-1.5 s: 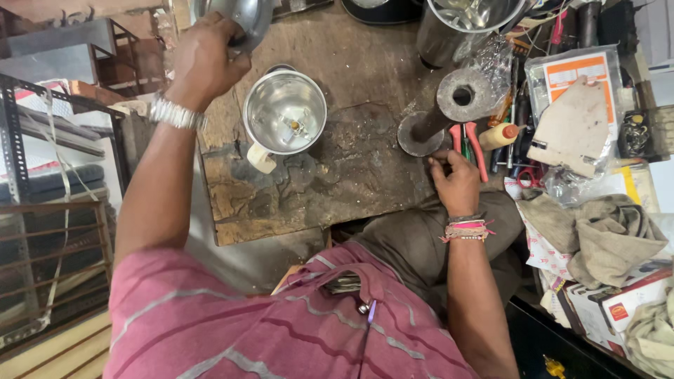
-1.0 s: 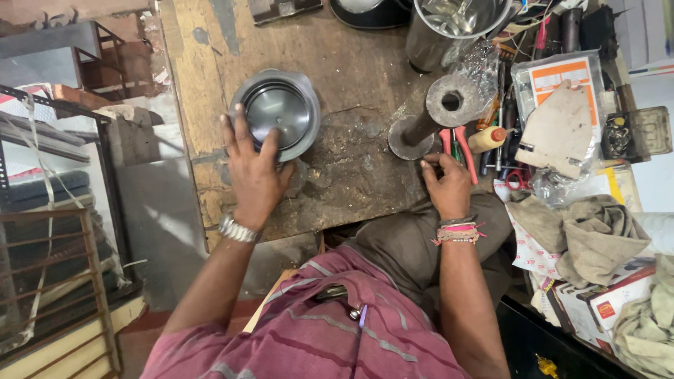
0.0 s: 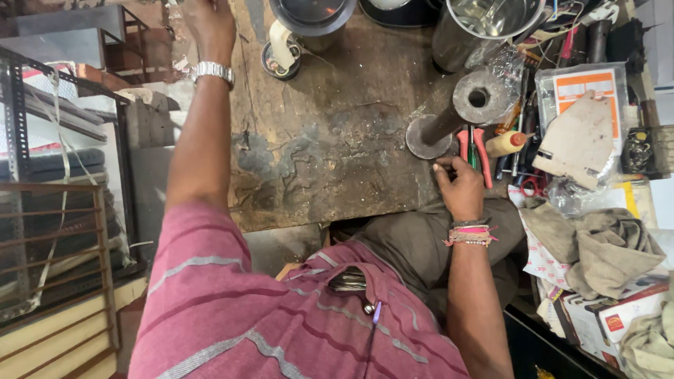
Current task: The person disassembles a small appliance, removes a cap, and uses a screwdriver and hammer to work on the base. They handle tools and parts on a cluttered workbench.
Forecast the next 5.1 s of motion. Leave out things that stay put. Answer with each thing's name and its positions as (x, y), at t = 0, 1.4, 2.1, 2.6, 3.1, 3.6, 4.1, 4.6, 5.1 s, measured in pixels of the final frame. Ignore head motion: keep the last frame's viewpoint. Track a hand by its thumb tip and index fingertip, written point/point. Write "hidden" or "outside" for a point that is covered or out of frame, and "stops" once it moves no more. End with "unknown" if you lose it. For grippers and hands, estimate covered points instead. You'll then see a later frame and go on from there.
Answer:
small round tin of washers: (280, 61) (287, 59) (255, 29) (290, 8) outside stops
flanged metal pipe stand: (451, 119) (451, 119) (451, 119) (451, 119) (432, 116) (266, 63) (279, 65) stops

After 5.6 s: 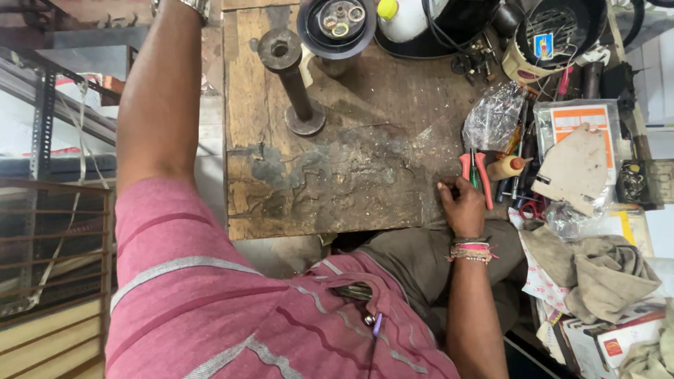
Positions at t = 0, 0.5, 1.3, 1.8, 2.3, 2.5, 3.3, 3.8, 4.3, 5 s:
black and white mixer base: (432, 23) (432, 23) (432, 23) (452, 15) (446, 46) (443, 50) (417, 93) (418, 89) (420, 87) (411, 89)

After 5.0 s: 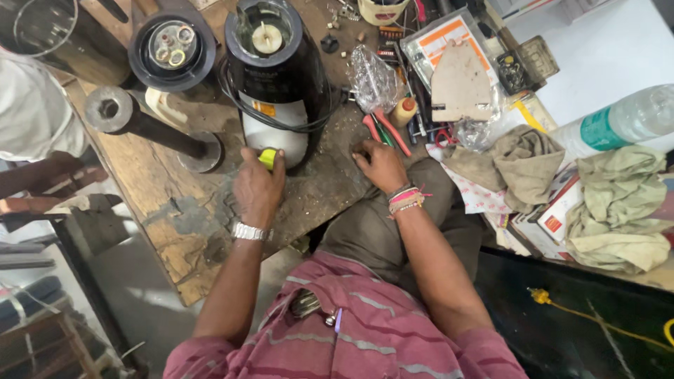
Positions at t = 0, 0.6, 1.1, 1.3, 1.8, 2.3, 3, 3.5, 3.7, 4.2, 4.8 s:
black and white mixer base: (274, 84) (270, 81) (283, 97) (284, 99) (298, 131) (303, 128) (304, 129) (305, 127) (303, 128) (300, 130) (294, 129)
crumpled clear plastic bag: (372, 80) (363, 24) (341, 24) stops
left hand: (282, 153)/(256, 155) (371, 103)/(378, 65) (307, 41)/(274, 4) (315, 69)/(297, 24) (322, 129)/(320, 60) (322, 125)/(308, 29) (317, 135)/(279, 86) (318, 136)/(282, 87) (320, 136)/(286, 89) (301, 109)/(296, 80) (291, 113)/(271, 68)
right hand: (356, 157)/(357, 151) (355, 155)/(357, 148) (354, 155)/(356, 150) (359, 150)/(363, 145) (351, 120)/(348, 110) (335, 71)/(331, 62) (360, 149)/(359, 139) (359, 148)/(358, 141) (359, 150)/(359, 143) stops

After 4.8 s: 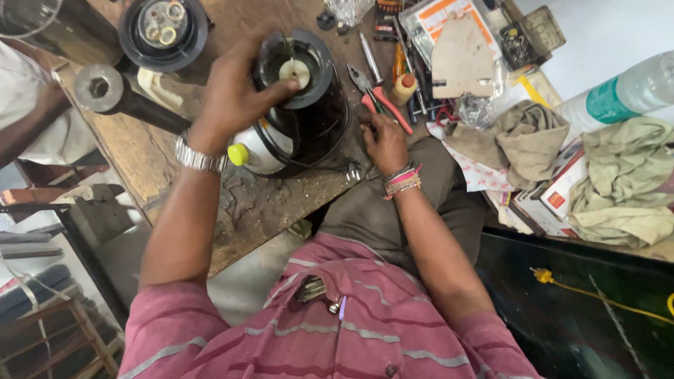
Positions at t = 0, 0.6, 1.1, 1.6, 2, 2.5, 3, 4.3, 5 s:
black and white mixer base: (293, 108) (304, 110) (323, 60) (318, 60) (313, 60) (310, 57) (317, 57) (301, 67) (301, 67)
left hand: (289, 89)/(267, 40) (299, 178)/(239, 140) (305, 135)/(255, 84) (264, 99)/(254, 87) (255, 95)/(246, 89) (255, 97)/(245, 92) (270, 114)/(240, 95) (335, 187)/(321, 160) (199, 165)/(171, 148)
right hand: (362, 129)/(365, 121) (352, 179)/(357, 159) (349, 167)/(355, 141) (354, 157)/(360, 138) (401, 124)/(404, 114) (390, 137)/(393, 131) (395, 136)/(397, 130) (405, 120)/(413, 112) (339, 171)/(336, 160)

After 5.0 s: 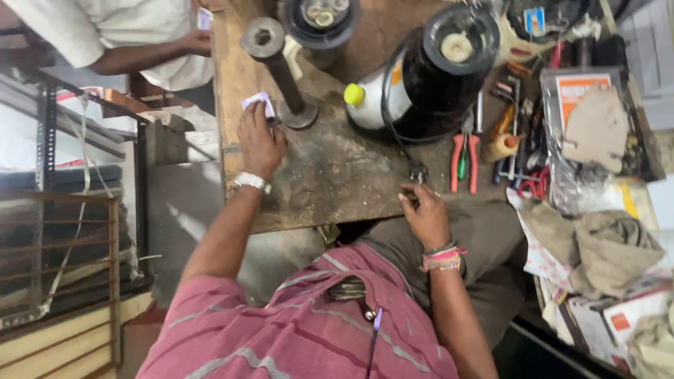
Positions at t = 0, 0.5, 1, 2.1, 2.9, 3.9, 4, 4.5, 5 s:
folded purple banknote: (257, 104) (326, 167) hidden (400, 235) hidden hidden hidden hidden hidden
wad of banknotes: (348, 290) (348, 290) hidden (372, 290) (428, 203) (432, 206) (435, 205) stops
left hand: (280, 132)/(266, 106) (321, 184)/(321, 174) (340, 264)/(358, 272) (387, 223)/(403, 212) (442, 213)/(443, 181) (433, 201)/(449, 177) (434, 198)/(448, 177) (430, 199)/(449, 177) (425, 199)/(450, 177)
right hand: (401, 195)/(404, 185) (374, 278)/(369, 261) (352, 311)/(360, 305) (401, 302)/(402, 279) (434, 231)/(450, 207) (458, 224)/(461, 215) stops

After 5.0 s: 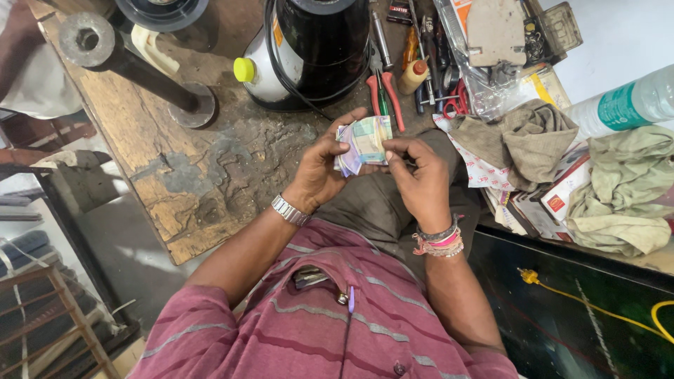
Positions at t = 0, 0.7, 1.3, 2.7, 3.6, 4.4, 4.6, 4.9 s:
wad of banknotes: (363, 144) (361, 143) (366, 142) (381, 139) (368, 174) (353, 184) stops
folded yellow banknote: hidden hidden hidden (357, 157) (116, 116) (75, 88) stops
left hand: (345, 144)/(364, 112) (364, 144)/(360, 119) (362, 144)/(361, 118) (322, 127)/(367, 113) (108, 109)/(111, 104) (72, 88)/(80, 80) (70, 85)/(81, 76) (64, 89)/(77, 80)
right hand: (390, 155)/(386, 144) (385, 157)/(382, 145) (383, 154)/(388, 145) (363, 161)/(369, 156) (376, 176)/(391, 147) (364, 185)/(357, 177) stops

